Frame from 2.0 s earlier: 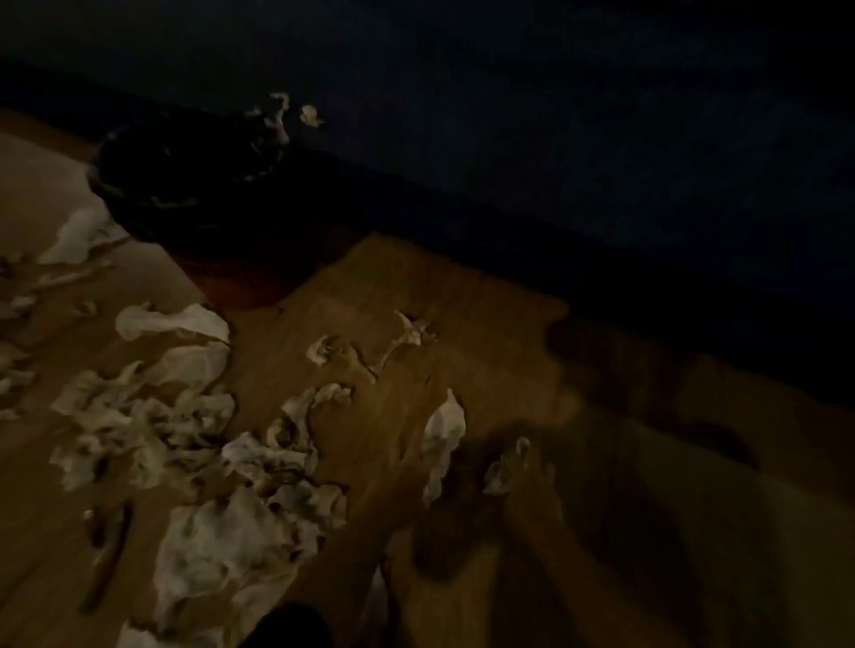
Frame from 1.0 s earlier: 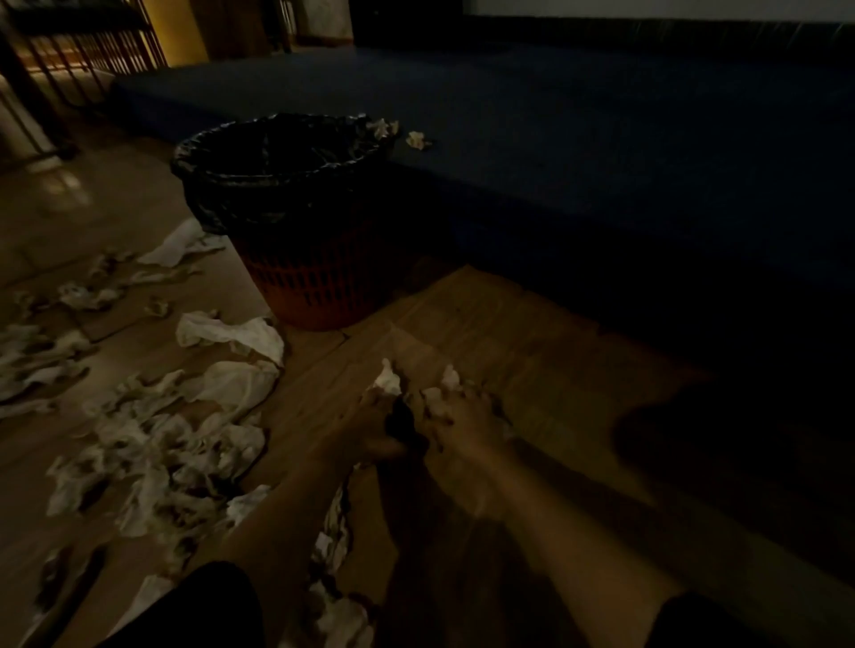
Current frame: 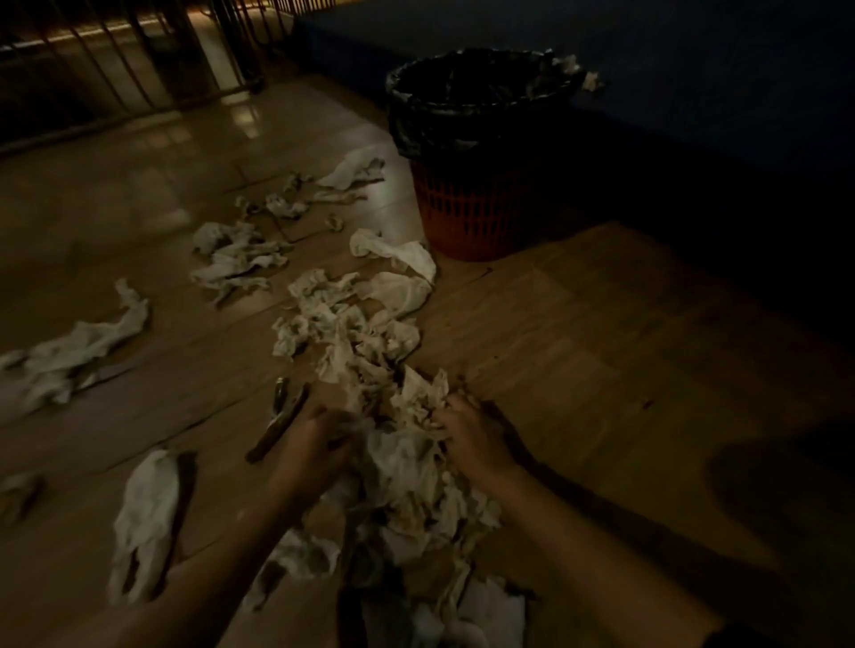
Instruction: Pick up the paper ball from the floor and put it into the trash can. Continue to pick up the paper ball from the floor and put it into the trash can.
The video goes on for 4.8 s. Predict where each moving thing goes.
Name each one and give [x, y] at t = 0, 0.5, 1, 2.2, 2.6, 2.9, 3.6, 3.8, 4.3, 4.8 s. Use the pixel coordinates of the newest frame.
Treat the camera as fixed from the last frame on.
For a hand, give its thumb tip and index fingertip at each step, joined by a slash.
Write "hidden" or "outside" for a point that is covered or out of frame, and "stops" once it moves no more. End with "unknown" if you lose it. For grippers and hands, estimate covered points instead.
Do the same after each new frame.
bunch of crumpled white tissues: [407, 461] [391, 449] [336, 550] [340, 453] [352, 60] outside hidden hidden hidden hidden
bunch of crumpled white tissues: [354, 321] [354, 321] [354, 321] [354, 321] [354, 321] [354, 321] [354, 321] [354, 321] [368, 317] [275, 320]
left hand: [362, 438]/[368, 423] [351, 459]/[358, 457] [270, 497]/[284, 467] [301, 406]/[302, 388] [306, 127]/[313, 102] outside [350, 104]/[360, 84] [347, 244]/[335, 224] [333, 319]/[341, 318] [225, 364]/[204, 348]
right hand: [440, 429]/[430, 420] [495, 405]/[482, 379] [422, 520]/[412, 492] [475, 414]/[452, 381] [496, 92]/[486, 80] outside [435, 50]/[427, 44] [358, 186]/[345, 177] [389, 287]/[378, 288] [273, 296]/[265, 291]

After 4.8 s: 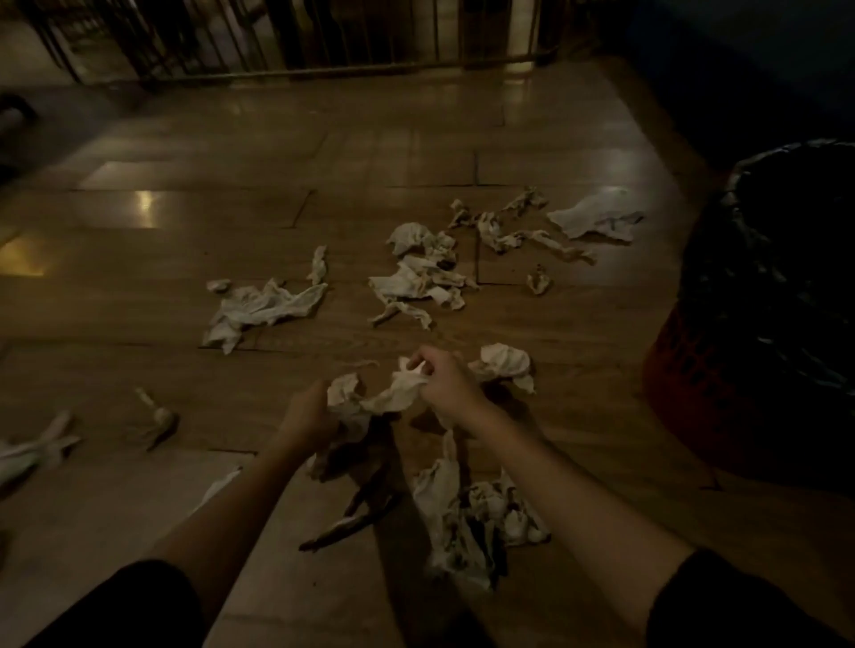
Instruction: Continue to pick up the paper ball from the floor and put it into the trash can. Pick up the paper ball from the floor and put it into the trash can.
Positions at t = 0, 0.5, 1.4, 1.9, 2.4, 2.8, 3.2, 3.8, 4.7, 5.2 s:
bunch of crumpled white tissues: [407, 394] [425, 483] [415, 390] [198, 445] [353, 351] [363, 393] [532, 232] outside hidden hidden
left hand: [337, 421]/[332, 386] [382, 484]/[381, 483] [350, 401]/[360, 391] [213, 531]/[183, 493] [259, 463]/[269, 435] [332, 412]/[340, 396] [495, 240]/[502, 227] outside [166, 292]/[183, 267] [148, 440]/[145, 392]
right hand: [414, 384]/[409, 372] [444, 511]/[428, 493] [433, 397]/[428, 375] [222, 439]/[193, 422] [383, 357]/[372, 336] [416, 388]/[394, 372] [573, 252]/[568, 218] outside [271, 251]/[270, 236] [262, 436]/[264, 412]

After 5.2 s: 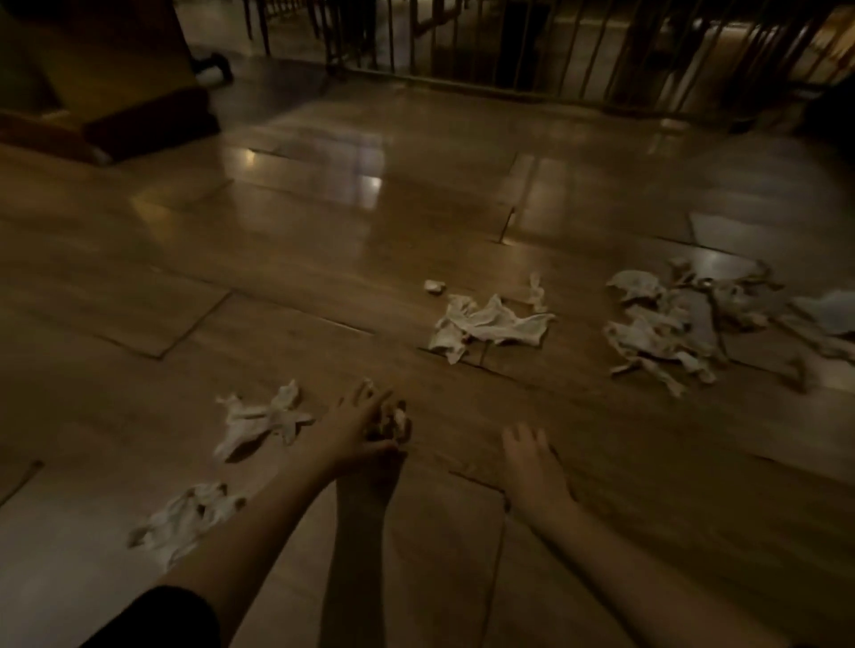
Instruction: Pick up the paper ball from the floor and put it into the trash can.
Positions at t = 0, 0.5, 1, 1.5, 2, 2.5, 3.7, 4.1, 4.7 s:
large crumpled white tissue: [489, 325] [489, 325] [470, 343] [506, 403] [427, 299] [418, 338] [518, 286] [534, 296] [506, 283]
small crumpled tissue: [261, 418] [261, 418] [332, 413] [434, 367] [362, 338] [280, 379] [463, 295] [470, 213] [356, 388]
left hand: [392, 443]/[388, 388] [305, 399]/[304, 388] [317, 425]/[324, 417] [419, 374]/[421, 375] [348, 341]/[348, 342] [266, 388]/[267, 377] [459, 303]/[467, 297] [479, 226]/[480, 220] [373, 389]/[363, 388]
right hand: [503, 472]/[505, 445] [470, 356]/[458, 356] [465, 358]/[454, 361] [509, 437]/[502, 436] [427, 279]/[420, 268] [428, 327]/[420, 331] [533, 280]/[521, 279] [535, 305]/[531, 296] [517, 284]/[505, 280]

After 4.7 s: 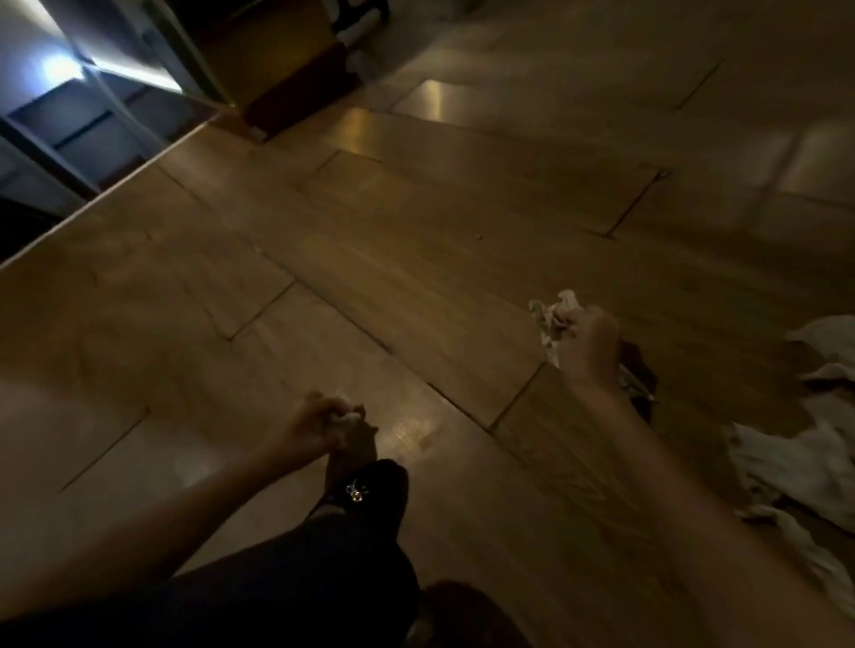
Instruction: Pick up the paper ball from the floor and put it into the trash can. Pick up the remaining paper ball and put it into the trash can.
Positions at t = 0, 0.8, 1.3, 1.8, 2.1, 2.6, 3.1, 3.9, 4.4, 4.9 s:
large crumpled white tissue: [557, 325] [478, 301] [607, 293] [760, 352] [774, 460] outside [775, 520] outside hidden hidden
small crumpled tissue: [345, 420] [383, 348] [487, 228] [669, 296] [820, 324] outside outside outside hidden hidden
clump of torn white tissues: [802, 461] [802, 461] [802, 461] [802, 461] [802, 461] outside [774, 520] outside hidden hidden
left hand: [352, 430]/[346, 424] [381, 359]/[373, 359] [482, 236]/[479, 235] [671, 300]/[644, 296] [808, 326]/[788, 321] outside [834, 415]/[828, 414] outside unknown
right hand: [569, 332]/[557, 320] [490, 298]/[477, 288] [627, 293]/[617, 278] [793, 358]/[787, 334] [766, 447]/[841, 442] outside [783, 548]/[799, 517] outside unknown

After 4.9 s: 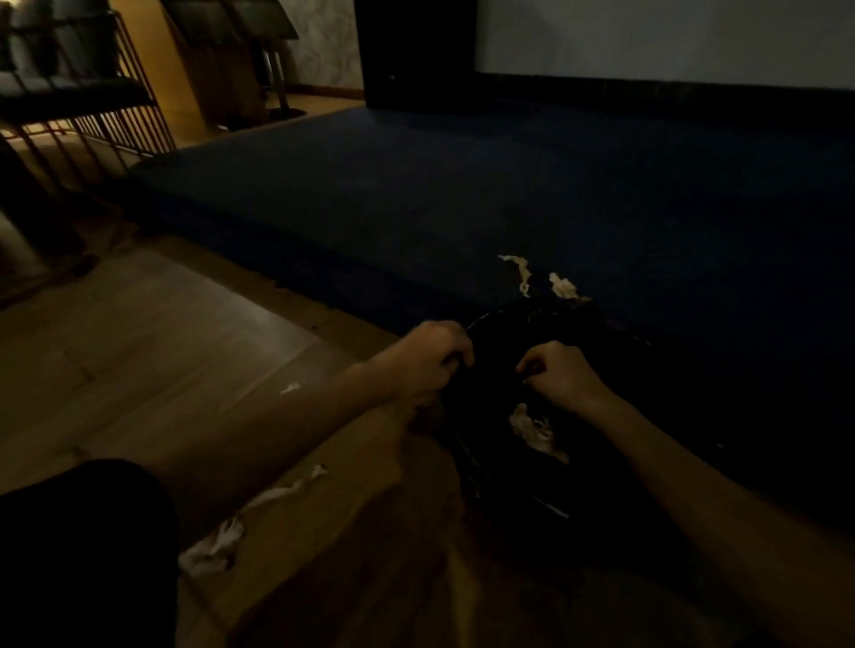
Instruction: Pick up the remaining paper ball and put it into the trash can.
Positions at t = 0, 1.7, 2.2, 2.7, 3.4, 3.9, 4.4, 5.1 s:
white tissue sheet: hidden [247, 404] [119, 523] [122, 490] [116, 504] [108, 455] [138, 500] [352, 274]
bunch of twisted paper scraps: [216, 545] [216, 545] [194, 526] [199, 441] [171, 514] [234, 416] [252, 432] [408, 285]
left hand: [449, 363]/[467, 365] [232, 416]/[234, 408] [132, 565]/[150, 518] [110, 505]/[112, 498] [105, 516]/[111, 509] [109, 472]/[106, 471] [133, 515]/[133, 514] [328, 248]/[340, 261]
right hand: [533, 382]/[518, 375] [311, 460]/[305, 459] [178, 574]/[173, 536] [195, 449]/[197, 431] [155, 528]/[158, 518] [235, 423]/[231, 421] [249, 437]/[242, 437] [386, 261]/[386, 256]

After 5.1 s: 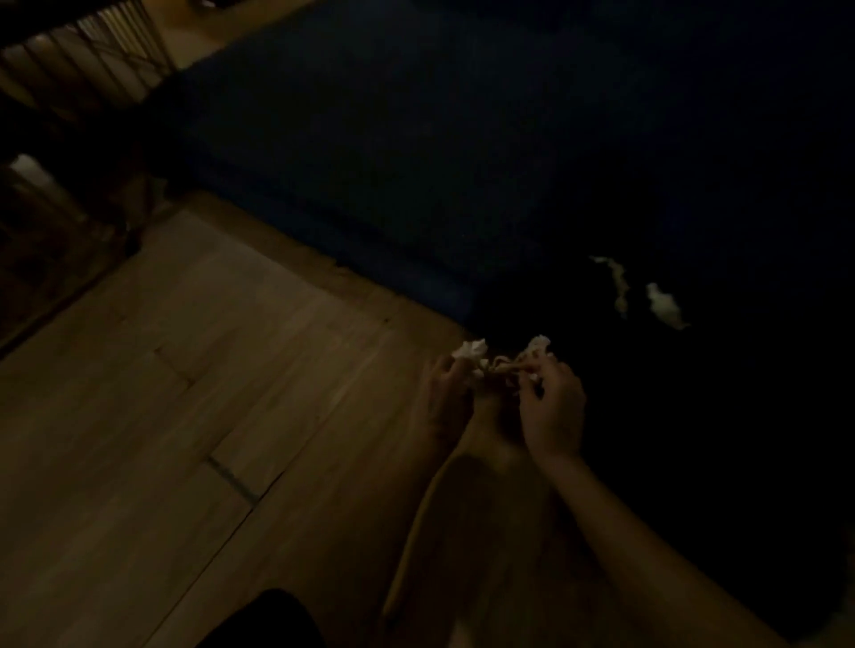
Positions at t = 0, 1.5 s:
bunch of twisted paper scraps: [524, 358] [673, 430]
twisted paper strip: [616, 283] [618, 307]
small paper wad: [665, 306] [637, 322]
left hand: [474, 378]/[473, 368] [616, 300]/[620, 302]
right hand: [524, 375]/[522, 366] [639, 326]/[643, 319]

